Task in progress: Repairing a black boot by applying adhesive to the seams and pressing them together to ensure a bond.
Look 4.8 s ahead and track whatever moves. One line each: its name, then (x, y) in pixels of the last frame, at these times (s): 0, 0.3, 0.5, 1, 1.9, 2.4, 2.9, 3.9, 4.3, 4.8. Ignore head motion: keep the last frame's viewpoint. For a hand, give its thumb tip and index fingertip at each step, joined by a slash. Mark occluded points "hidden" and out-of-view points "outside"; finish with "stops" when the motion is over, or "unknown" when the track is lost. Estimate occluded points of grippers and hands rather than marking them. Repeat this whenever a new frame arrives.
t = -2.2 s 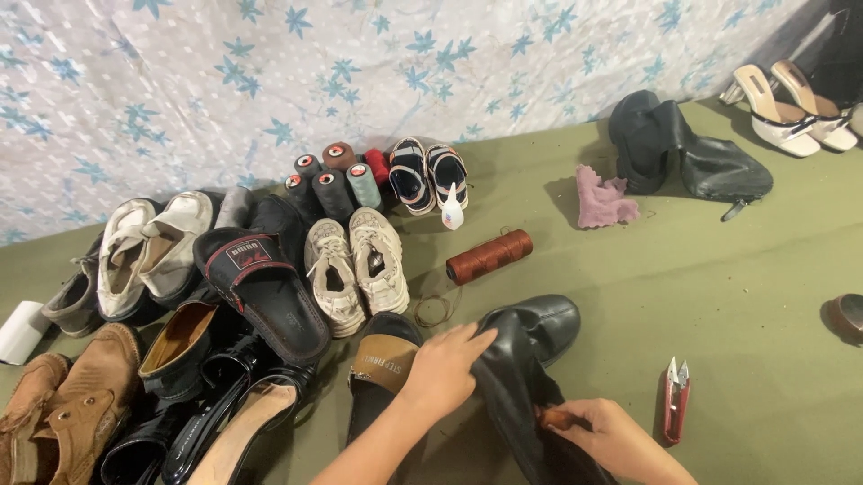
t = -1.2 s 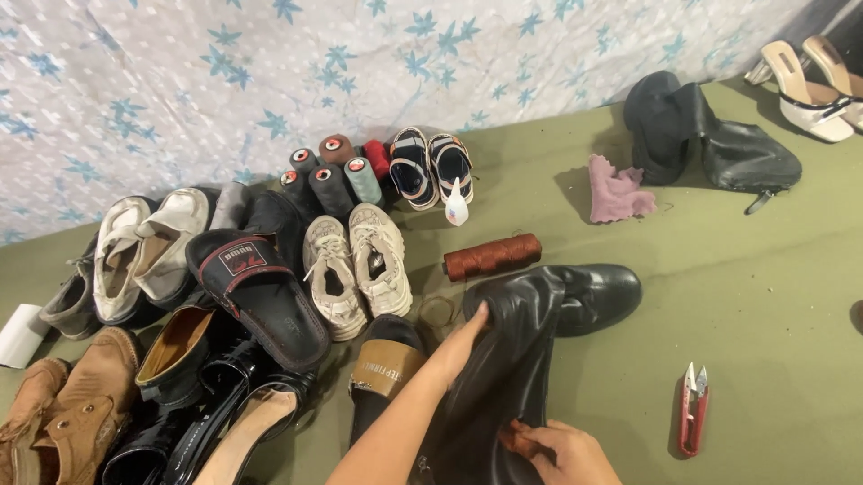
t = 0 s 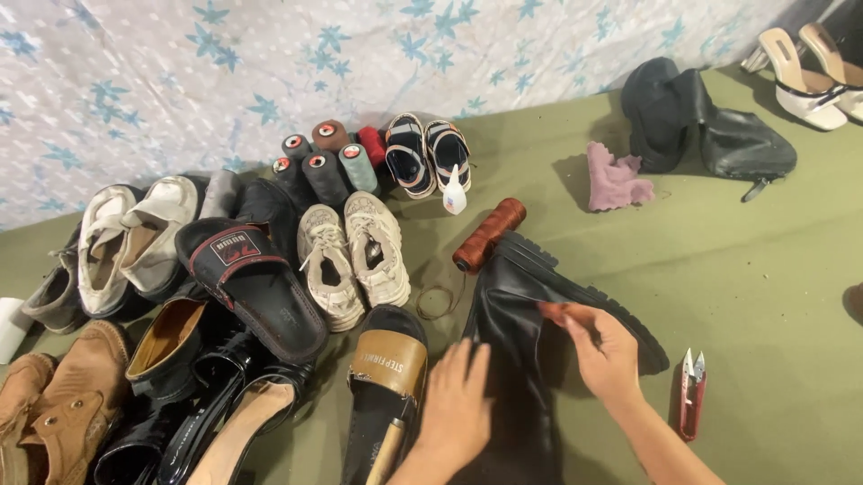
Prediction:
tall black leather boot: (529, 337) (528, 334) (529, 329) (521, 354) (522, 347) (519, 345) (522, 338) (522, 344) (522, 344) (525, 349)
small reddish-brown cloth: (558, 314) (548, 323) (553, 303) outside (481, 406) (490, 360) (497, 386) (507, 355) (496, 414) (495, 336)
left hand: (489, 404)/(482, 347) (565, 414)/(541, 348) (560, 434)/(539, 373) outside (460, 471)/(440, 433) (500, 454)/(454, 394) (459, 420)/(463, 404) (479, 451)/(472, 418) (470, 434)/(468, 418) (440, 445)/(429, 418)
right hand: (566, 330)/(562, 324) (562, 335)/(551, 312) (568, 309)/(555, 296) (527, 484)/(503, 463) (492, 432)/(478, 399) (504, 381)/(489, 346) (520, 407)/(498, 381) (512, 386)/(505, 356) (490, 442)/(491, 404) (503, 356)/(492, 338)

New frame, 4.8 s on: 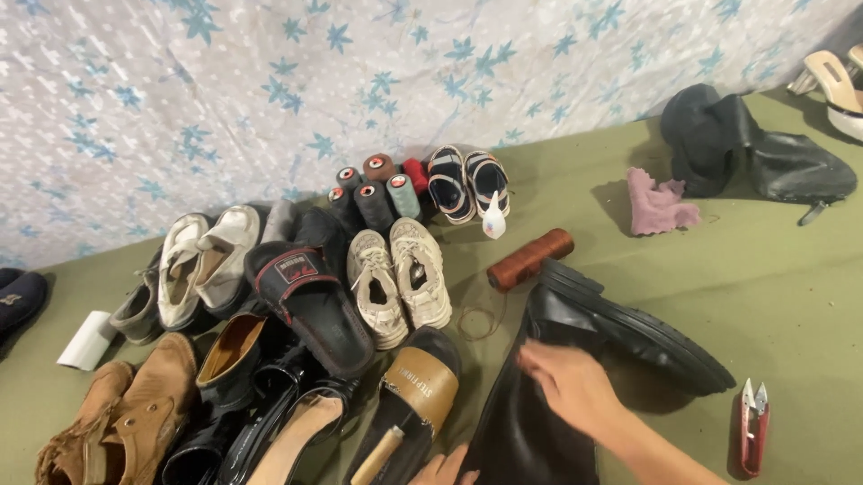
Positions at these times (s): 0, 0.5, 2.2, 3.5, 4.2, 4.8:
small reddish-brown cloth: (527, 358) hidden hidden (541, 377) (538, 358) (518, 360)
left hand: (473, 476)/(462, 446) (461, 484)/(459, 453) (547, 418)/(550, 382) (533, 441)/(528, 396) (535, 459)/(504, 407) (533, 466)/(500, 416)
right hand: (536, 379)/(524, 361) (509, 436)/(490, 419) outside/(547, 483) (552, 407)/(543, 383) (538, 389)/(534, 354) (524, 382)/(515, 365)

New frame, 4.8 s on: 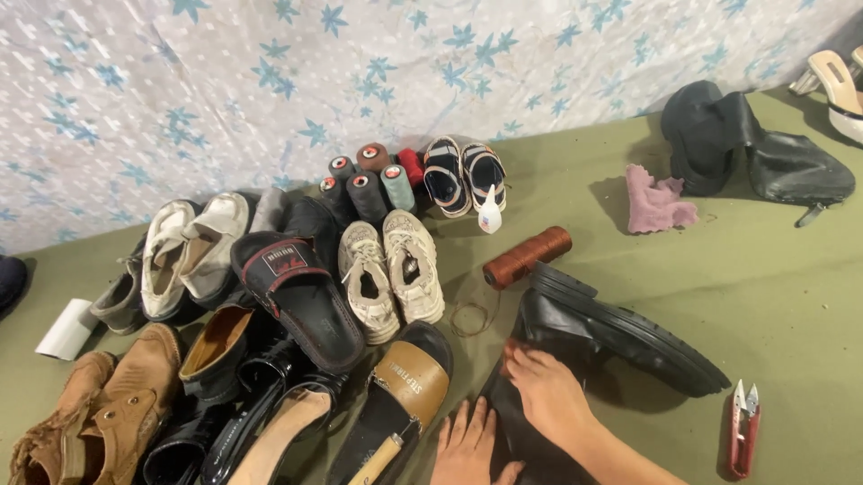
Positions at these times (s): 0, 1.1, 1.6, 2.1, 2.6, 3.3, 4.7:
small reddish-brown cloth: (511, 358) (523, 370) (524, 370) (514, 371) (534, 353) (551, 381) (561, 374)
left hand: (523, 463)/(491, 412) (521, 342)/(507, 345) (511, 336)/(504, 334) (503, 408)/(500, 371) (527, 409)/(504, 366) (520, 427)/(520, 384) (489, 474)/(499, 452)
right hand: (517, 381)/(507, 363) (529, 406)/(525, 380) (529, 402)/(525, 380) (526, 387)/(522, 383) (544, 371)/(535, 363) (555, 401)/(550, 390) (568, 392)/(563, 362)

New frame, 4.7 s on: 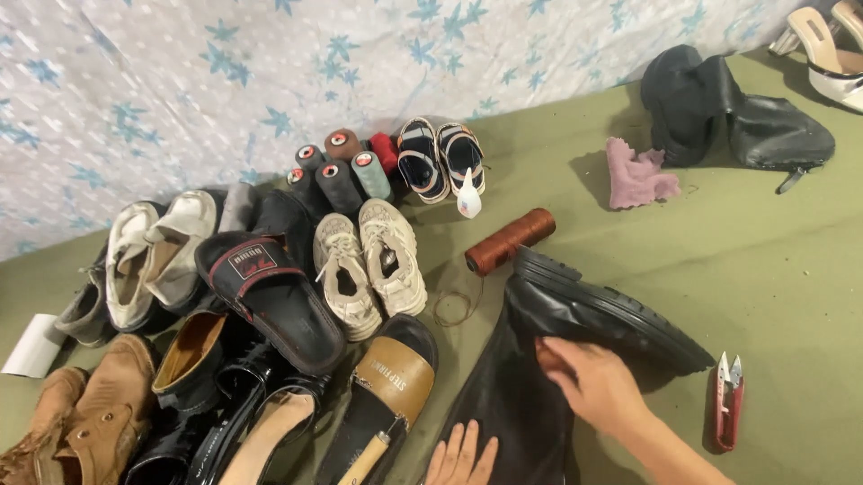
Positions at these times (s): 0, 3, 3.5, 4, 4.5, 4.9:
left hand: (483, 456)/(492, 434) (485, 428)/(486, 402) (535, 362)/(528, 323) (545, 332)/(527, 289) (542, 371)/(536, 332) (539, 375)/(533, 335)

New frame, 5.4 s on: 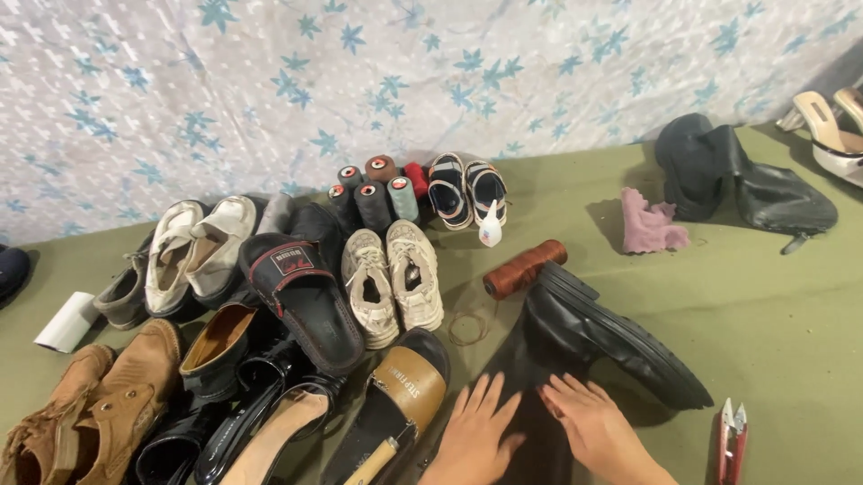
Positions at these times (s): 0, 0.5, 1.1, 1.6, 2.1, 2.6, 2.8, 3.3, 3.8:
tall black leather boot: (549, 370) (544, 382) (543, 385) (546, 382) (541, 380) (550, 380) (549, 381) (556, 354) (547, 328)
small reddish-brown cloth: (552, 401) (520, 396) (497, 400) hidden hidden hidden hidden (575, 371) (574, 326)
left hand: (516, 442)/(517, 397) (470, 470)/(471, 427) (433, 461)/(441, 414) (436, 469)/(442, 409) (455, 446)/(458, 421) (500, 455)/(496, 427) (539, 435)/(537, 404) (556, 403)/(552, 368) (565, 357)/(546, 333)
right hand: (557, 429)/(541, 401) (533, 430)/(515, 405) (514, 424)/(497, 390) outside outside outside/(525, 471) unknown

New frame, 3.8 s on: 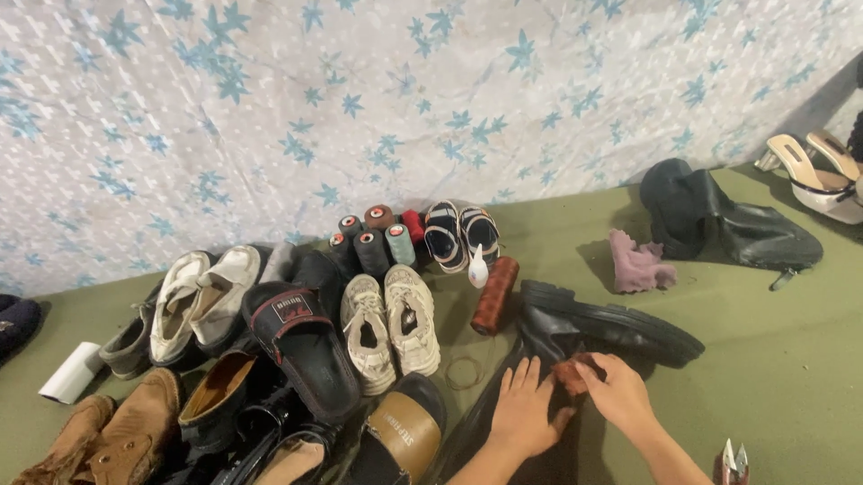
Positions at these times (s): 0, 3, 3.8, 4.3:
tall black leather boot: (546, 377) (537, 402) stops
small reddish-brown cloth: (573, 376) outside outside outside
left hand: (565, 408)/(546, 383) outside outside outside
right hand: (584, 369)/(581, 360) outside outside outside

